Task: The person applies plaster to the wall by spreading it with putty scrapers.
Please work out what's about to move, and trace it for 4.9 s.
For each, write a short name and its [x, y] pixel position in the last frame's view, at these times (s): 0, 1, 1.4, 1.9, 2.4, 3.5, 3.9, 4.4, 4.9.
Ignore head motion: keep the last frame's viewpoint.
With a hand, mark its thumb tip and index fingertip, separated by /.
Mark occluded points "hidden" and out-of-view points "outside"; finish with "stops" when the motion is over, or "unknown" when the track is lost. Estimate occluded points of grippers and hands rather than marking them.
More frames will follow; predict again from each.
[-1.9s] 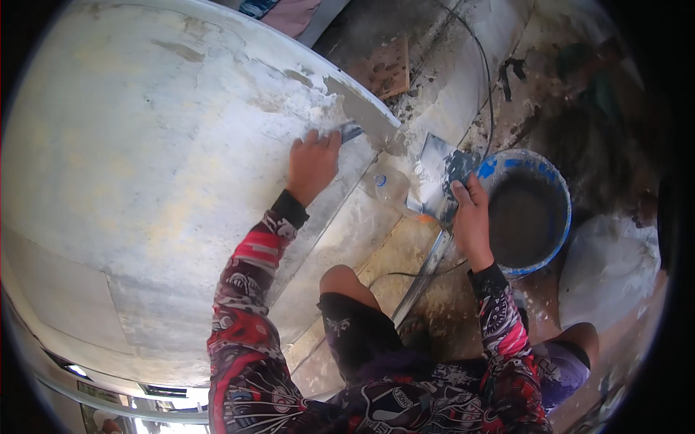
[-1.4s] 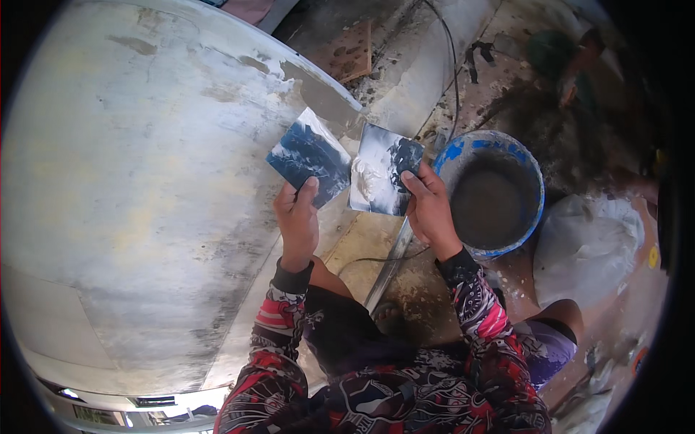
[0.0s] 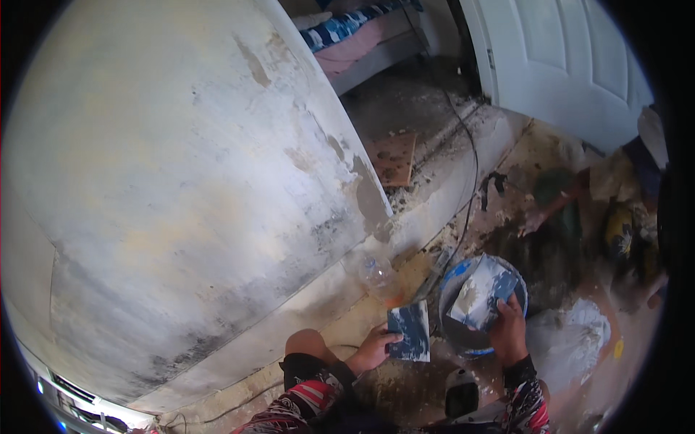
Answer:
dark blue putty scraper: [408, 331] [431, 314] [436, 328] [364, 195] [348, 154] [359, 163] [351, 173] [356, 162] [338, 178]
wide metal scraper with plaster lump: [483, 293] [470, 302] [464, 304] [488, 289] stops
left hand: [402, 340]/[407, 333] [407, 326]/[430, 311] [415, 339]/[442, 327] [342, 195]/[366, 186] [345, 166]/[358, 157] [353, 173]/[363, 166] [344, 185]/[354, 178] [353, 174]/[362, 166] [329, 192]/[345, 179]
right hand: [500, 301]/[497, 279] [483, 309]/[479, 291] [481, 310]/[479, 294] [500, 298]/[498, 283] stops

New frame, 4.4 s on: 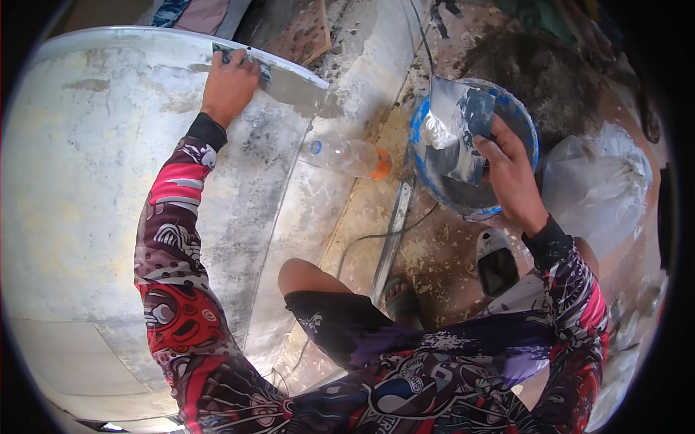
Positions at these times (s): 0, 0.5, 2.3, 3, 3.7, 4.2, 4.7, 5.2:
dark blue putty scraper: [243, 64] [239, 90] [347, 124] [375, 194] [347, 141] [336, 160] [280, 264] [271, 318]
wide metal scraper with plaster lump: [459, 130] [463, 129] [439, 136] [417, 133] [494, 109] [482, 119] [466, 136] [474, 137]
clear plastic bottle with orange label: [352, 157] [352, 157] [352, 157] [360, 162] [368, 167] [356, 178] [298, 270] [296, 311]
left hand: [247, 77]/[254, 63] [239, 107]/[247, 85] [343, 148]/[347, 131] [379, 195]/[376, 197] [338, 148]/[339, 146] [325, 168]/[324, 164] [274, 276]/[274, 271] [269, 323]/[273, 322]
right hand: [479, 140]/[469, 113] [482, 139]/[474, 112] [461, 147]/[447, 125] [450, 144]/[441, 127] [524, 125]/[511, 93] [512, 130]/[499, 101] [494, 140]/[479, 119] [499, 141]/[487, 126]

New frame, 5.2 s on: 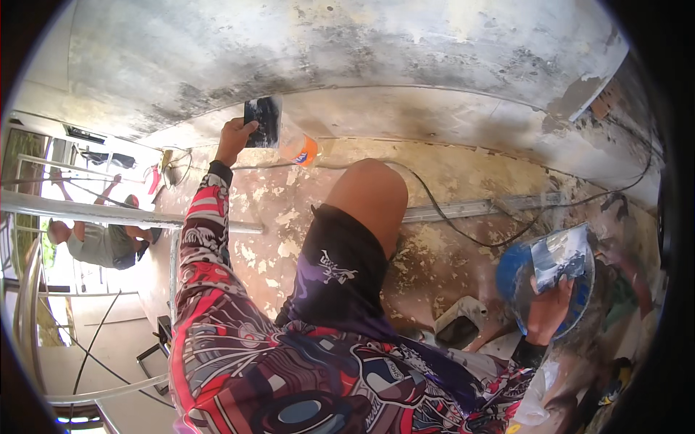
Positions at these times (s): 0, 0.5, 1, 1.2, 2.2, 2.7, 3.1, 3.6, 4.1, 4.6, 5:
dark blue putty scraper: [262, 122] [271, 113] [294, 99] [356, 83] [427, 122] [387, 137] [390, 128] [375, 149] [386, 125] [368, 102] [225, 30]
wide metal scraper with plaster lump: [559, 257] [561, 248] [524, 209] [490, 180] [501, 200] [490, 199] [491, 203] [491, 198] [490, 203] [483, 197] [483, 200]
clear plastic bottle with orange label: [295, 144] [288, 139] [226, 159] stops
left hand: [255, 124]/[257, 127] [267, 113]/[263, 114] [286, 104]/[289, 101] [345, 91]/[337, 88] [417, 122]/[408, 116] [383, 136]/[379, 130] [385, 132]/[386, 123] [375, 146]/[371, 136] [383, 125]/[381, 118] [357, 104]/[358, 90] [222, 45]/[228, 30]
right hand: [564, 280]/[568, 265] [565, 280]/[565, 262] [519, 236]/[527, 223] [505, 199]/[499, 185] [510, 215]/[505, 203] [502, 213]/[496, 205] [503, 217]/[498, 207] [504, 211]/[498, 201] [498, 215]/[491, 208] [495, 213]/[494, 204] [492, 214]/[491, 204]

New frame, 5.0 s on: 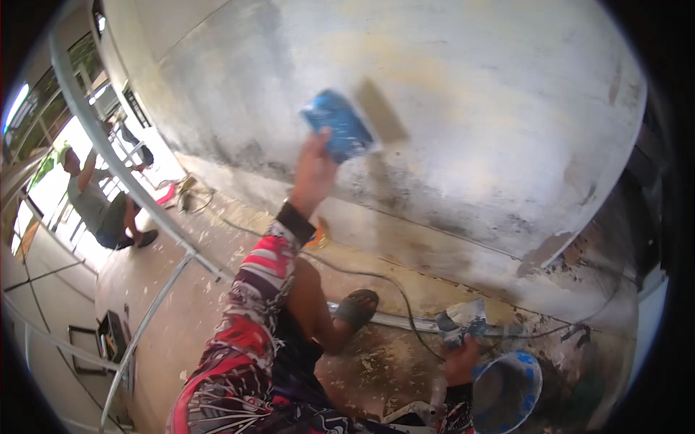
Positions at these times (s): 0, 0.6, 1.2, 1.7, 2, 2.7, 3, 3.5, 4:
dark blue putty scraper: [340, 126] [385, 238] [380, 241] [381, 241] [380, 244] stops
left hand: [333, 137]/[341, 126] [384, 232]/[385, 228] [381, 236]/[381, 230] [380, 238]/[380, 234] [379, 240]/[380, 235] [379, 242]/[381, 237] stops

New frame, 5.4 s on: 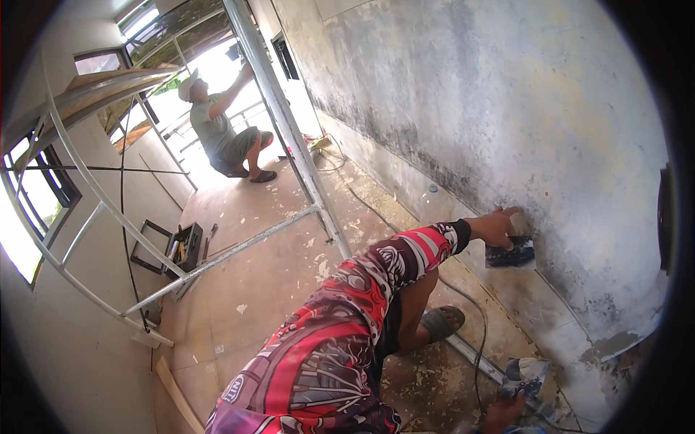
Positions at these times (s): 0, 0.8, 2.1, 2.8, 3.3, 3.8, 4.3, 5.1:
dark blue putty scraper: [509, 253] [510, 253] [512, 257] [511, 259] [509, 258] [498, 274] [495, 273] [504, 302]
wide metal scraper with plaster lump: [523, 378] [524, 379] [524, 381] [525, 380] [524, 381] [523, 376] [526, 368] [525, 393]
left hand: [508, 251]/[511, 245] [509, 250]/[512, 244] [511, 255]/[514, 249] [510, 256]/[512, 251] [509, 256]/[511, 251] [499, 271]/[496, 267] [494, 270]/[497, 264] [504, 302]/[505, 296]
right hand: [522, 392]/[520, 384] [521, 394]/[518, 388] [521, 391]/[518, 390] [523, 390]/[522, 388] [520, 392]/[517, 391] [520, 395]/[525, 387] [522, 385]/[521, 375] [516, 410]/[519, 403]

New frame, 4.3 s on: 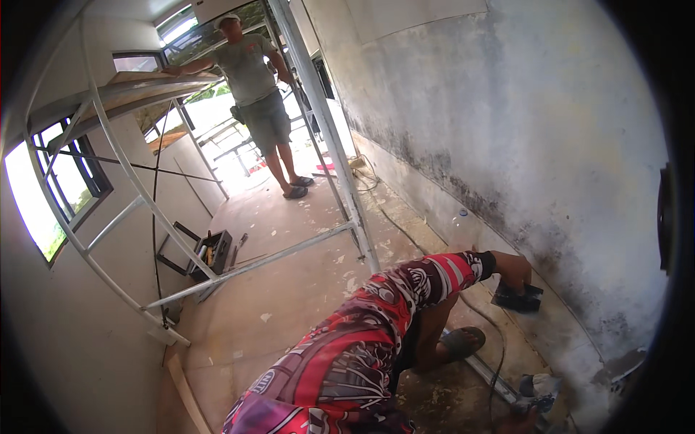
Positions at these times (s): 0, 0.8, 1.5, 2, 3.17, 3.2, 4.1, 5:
dark blue putty scraper: [517, 297] [523, 326] hidden hidden [560, 398] [563, 394] [561, 395] [523, 412]
wide metal scraper with plaster lump: [539, 392] [535, 416] [547, 404] [548, 430] outside outside outside outside
left hand: [517, 294]/[519, 288] [523, 327]/[525, 320] [524, 313]/[526, 310] [543, 335]/[546, 333] [562, 380]/[561, 385] [562, 384]/[561, 389] [566, 371]/[571, 385] [527, 397]/[530, 404]
right hand: [534, 408]/[534, 398] [525, 433]/[529, 426] [524, 415]/[531, 409] [527, 432]/[525, 433] outside outside outside outside

